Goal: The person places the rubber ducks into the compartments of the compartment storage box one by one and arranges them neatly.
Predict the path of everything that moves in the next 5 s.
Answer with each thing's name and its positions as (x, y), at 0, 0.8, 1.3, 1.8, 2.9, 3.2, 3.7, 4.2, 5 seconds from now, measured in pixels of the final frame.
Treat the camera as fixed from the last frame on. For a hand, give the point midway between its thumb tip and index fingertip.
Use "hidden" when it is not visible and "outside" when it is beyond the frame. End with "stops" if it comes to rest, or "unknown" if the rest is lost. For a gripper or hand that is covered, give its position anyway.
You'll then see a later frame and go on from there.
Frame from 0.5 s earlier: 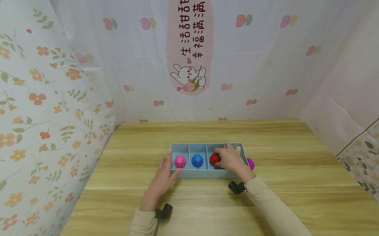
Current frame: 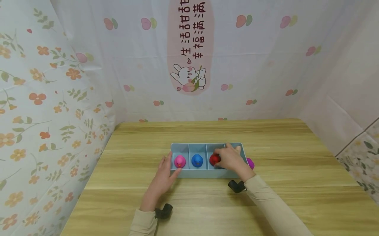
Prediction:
purple rubber duck: (250, 164) (250, 164) (250, 164) (250, 164) (251, 164) (251, 164) (252, 161) (252, 153) (237, 153)
right hand: (216, 162) (225, 152) (240, 152) (250, 156) (250, 166) (250, 165) (252, 163) (253, 154) (238, 156)

